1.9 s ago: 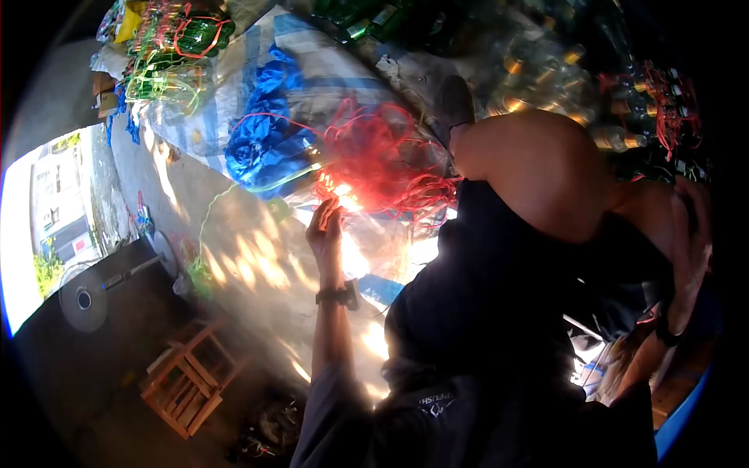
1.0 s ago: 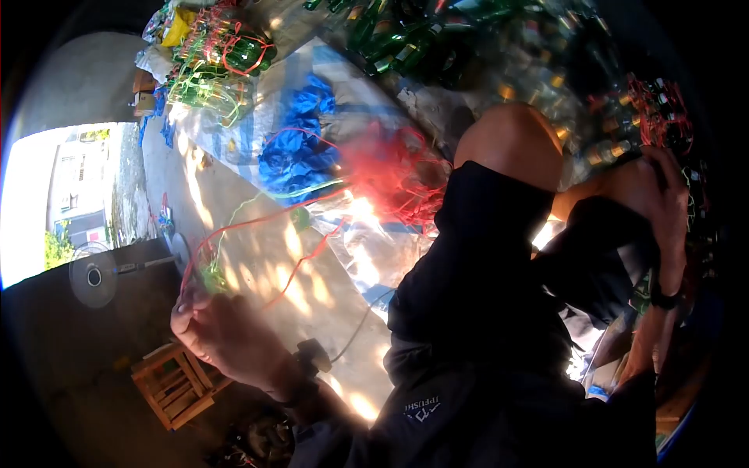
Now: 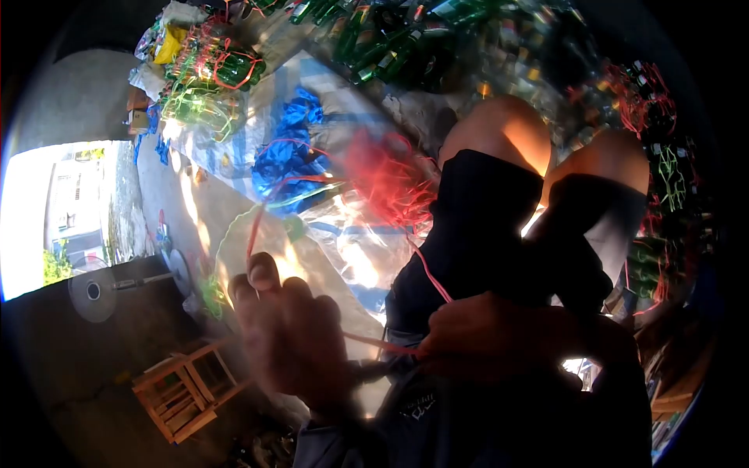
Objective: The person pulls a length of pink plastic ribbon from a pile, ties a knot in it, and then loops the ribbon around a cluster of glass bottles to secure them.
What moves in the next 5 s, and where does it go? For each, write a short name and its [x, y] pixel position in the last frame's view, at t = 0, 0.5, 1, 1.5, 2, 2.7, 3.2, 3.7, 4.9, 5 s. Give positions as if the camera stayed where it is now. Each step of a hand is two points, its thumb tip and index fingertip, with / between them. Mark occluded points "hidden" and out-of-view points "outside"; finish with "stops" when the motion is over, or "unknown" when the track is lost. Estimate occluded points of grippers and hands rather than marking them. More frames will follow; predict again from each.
tangled bundle of pink plastic ribbon: [387, 183] [387, 183] [387, 183] [387, 183] [387, 183] [387, 183] [387, 183] [387, 183] [397, 219] [396, 220]
length of pink plastic ribbon: [374, 342] [408, 316] [457, 302] [491, 260] [430, 270] [287, 314] [365, 277] [335, 284] [372, 266] [371, 266]
left hand: [253, 317]/[252, 287] [223, 267]/[223, 256] [236, 255]/[239, 252] [280, 253]/[270, 238] [420, 270]/[421, 245] [171, 319]/[181, 321] [348, 270]/[351, 250] [294, 295]/[307, 299] [375, 273]/[372, 273] [373, 278]/[371, 278]
right hand: [436, 372]/[425, 351] [579, 348]/[577, 332] [685, 313]/[665, 321] [578, 298]/[567, 306] [427, 292]/[446, 290] [412, 306]/[417, 296] [386, 288]/[390, 282] [381, 289]/[389, 282] [377, 285]/[381, 277] [379, 285]/[380, 277]

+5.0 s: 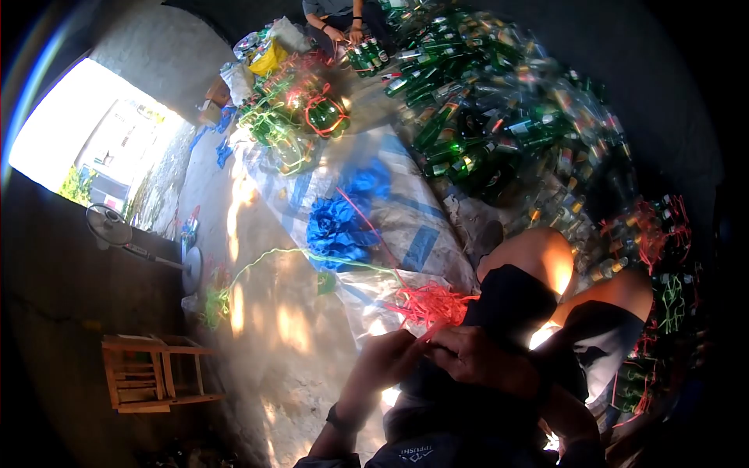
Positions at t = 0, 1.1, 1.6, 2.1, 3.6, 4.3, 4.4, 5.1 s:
tangled bundle of pink plastic ribbon: [433, 307] [430, 309] [427, 309] [426, 311] stops
length of pink plastic ribbon: [425, 336] [392, 297] [406, 326] [386, 331] [376, 317] stops
left hand: [422, 346]/[418, 345] [398, 311]/[398, 314] [406, 330]/[400, 332] [380, 340]/[385, 342] [371, 324]/[376, 325] [367, 326]/[375, 314] stops
right hand: [429, 351]/[431, 345] [421, 341]/[420, 338] [419, 337]/[424, 335] [421, 337]/[423, 334] stops

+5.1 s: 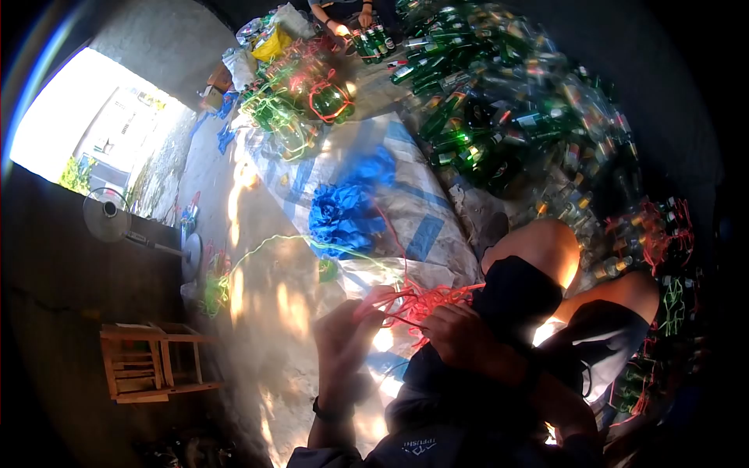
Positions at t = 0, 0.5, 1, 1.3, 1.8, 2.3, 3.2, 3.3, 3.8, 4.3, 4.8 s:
tangled bundle of pink plastic ribbon: [427, 305] [429, 306] [428, 305] [422, 309] [420, 318] [418, 309] [432, 312] [433, 316] [442, 319] stops
length of pink plastic ribbon: [382, 305] [375, 308] [352, 311] [329, 300] [342, 273] [411, 270] [392, 248] [391, 245] hidden hidden hidden
left hand: [376, 316]/[384, 302] [368, 317]/[373, 314] [344, 318]/[345, 309] [318, 304]/[319, 297] [332, 281]/[335, 285] [415, 284]/[418, 277] [402, 262]/[404, 257] [398, 259]/[397, 248] [427, 297]/[434, 286] [431, 303]/[431, 301] [421, 320]/[428, 315]
right hand: [434, 330]/[429, 327] [434, 330]/[427, 324] [436, 327]/[429, 317] [426, 323]/[425, 316] [414, 306]/[421, 308] [415, 310]/[402, 288] [445, 311]/[441, 301] [451, 309]/[446, 297] [454, 302]/[449, 288] [450, 307]/[444, 296] [454, 291]/[445, 282]

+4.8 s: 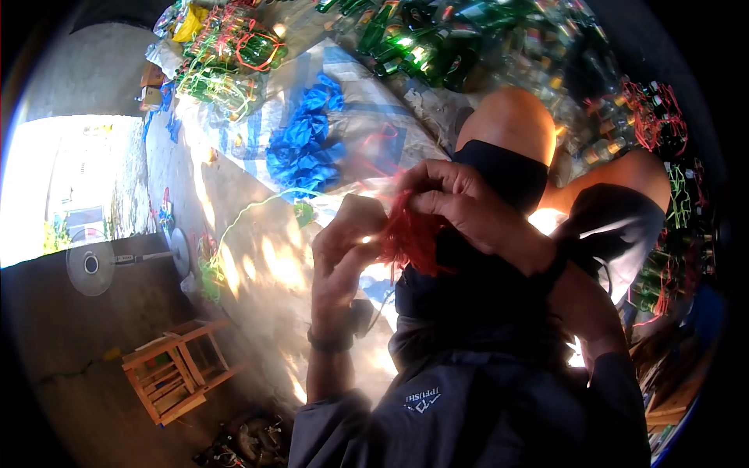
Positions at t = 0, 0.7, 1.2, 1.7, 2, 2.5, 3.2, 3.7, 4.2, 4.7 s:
tangled bundle of pink plastic ribbon: [410, 235] [409, 232] [409, 231] [406, 239] [407, 240] [397, 223] [401, 212] [408, 211] [412, 207] [417, 207]
length of pink plastic ribbon: hidden hidden hidden [326, 236] [299, 213] [322, 195] [353, 139] [386, 181] [413, 170] [429, 173]
left hand: [375, 240]/[383, 232] [368, 241]/[369, 229] [366, 249]/[364, 247] [265, 310]/[282, 264] [261, 314]/[240, 198] [338, 276]/[276, 173] [313, 196]/[329, 182] [292, 193]/[301, 182] [278, 192]/[284, 182] [262, 194]/[269, 186]
right hand: [413, 195]/[400, 188] [408, 194]/[400, 192] [410, 184]/[401, 186] [410, 200]/[398, 202] [410, 199]/[399, 201] [409, 211]/[389, 190] [426, 168]/[414, 173] [502, 172]/[501, 190] [577, 140]/[575, 181] [610, 157]/[602, 186]

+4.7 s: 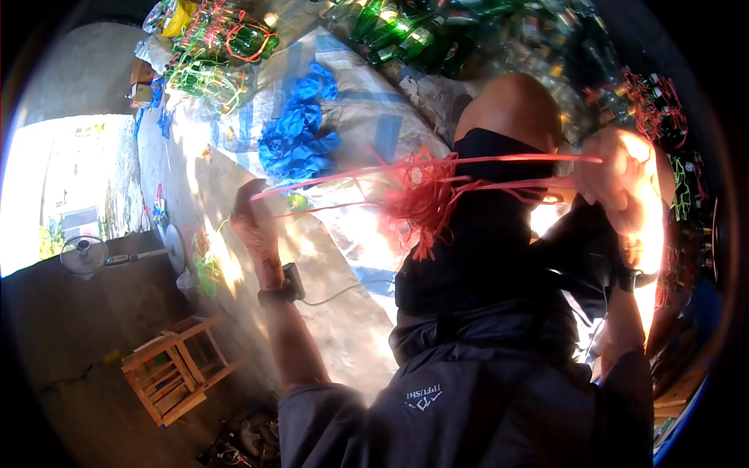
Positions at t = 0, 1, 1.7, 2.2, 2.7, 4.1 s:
length of pink plastic ribbon: [433, 163] [470, 169] [498, 165] [500, 179] [503, 200] [543, 250]
left hand: [254, 188]/[261, 179] [236, 192]/[242, 184] [223, 197]/[230, 189] [217, 212]/[225, 205] [215, 210]/[223, 207] [426, 210]/[429, 191]
right hand: [626, 150]/[615, 180] [700, 175]/[678, 149] unknown

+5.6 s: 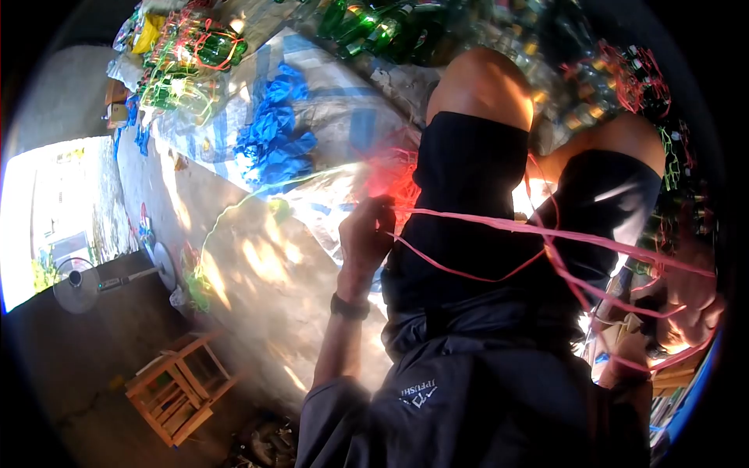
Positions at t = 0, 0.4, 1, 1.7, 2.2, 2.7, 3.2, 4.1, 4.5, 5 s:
length of pink plastic ribbon: [544, 234] [552, 221] [548, 203] [514, 241] [583, 217] [653, 267] [644, 293] [590, 288] [616, 280] [508, 254]
left hand: [385, 204]/[389, 197] [372, 211]/[375, 203] [388, 211]/[390, 202] [389, 212]/[393, 204] [385, 212]/[387, 205] [397, 205]/[393, 195] [405, 211]/[399, 199] [464, 240]/[466, 228] [496, 239]/[502, 233] [469, 256]/[469, 245]

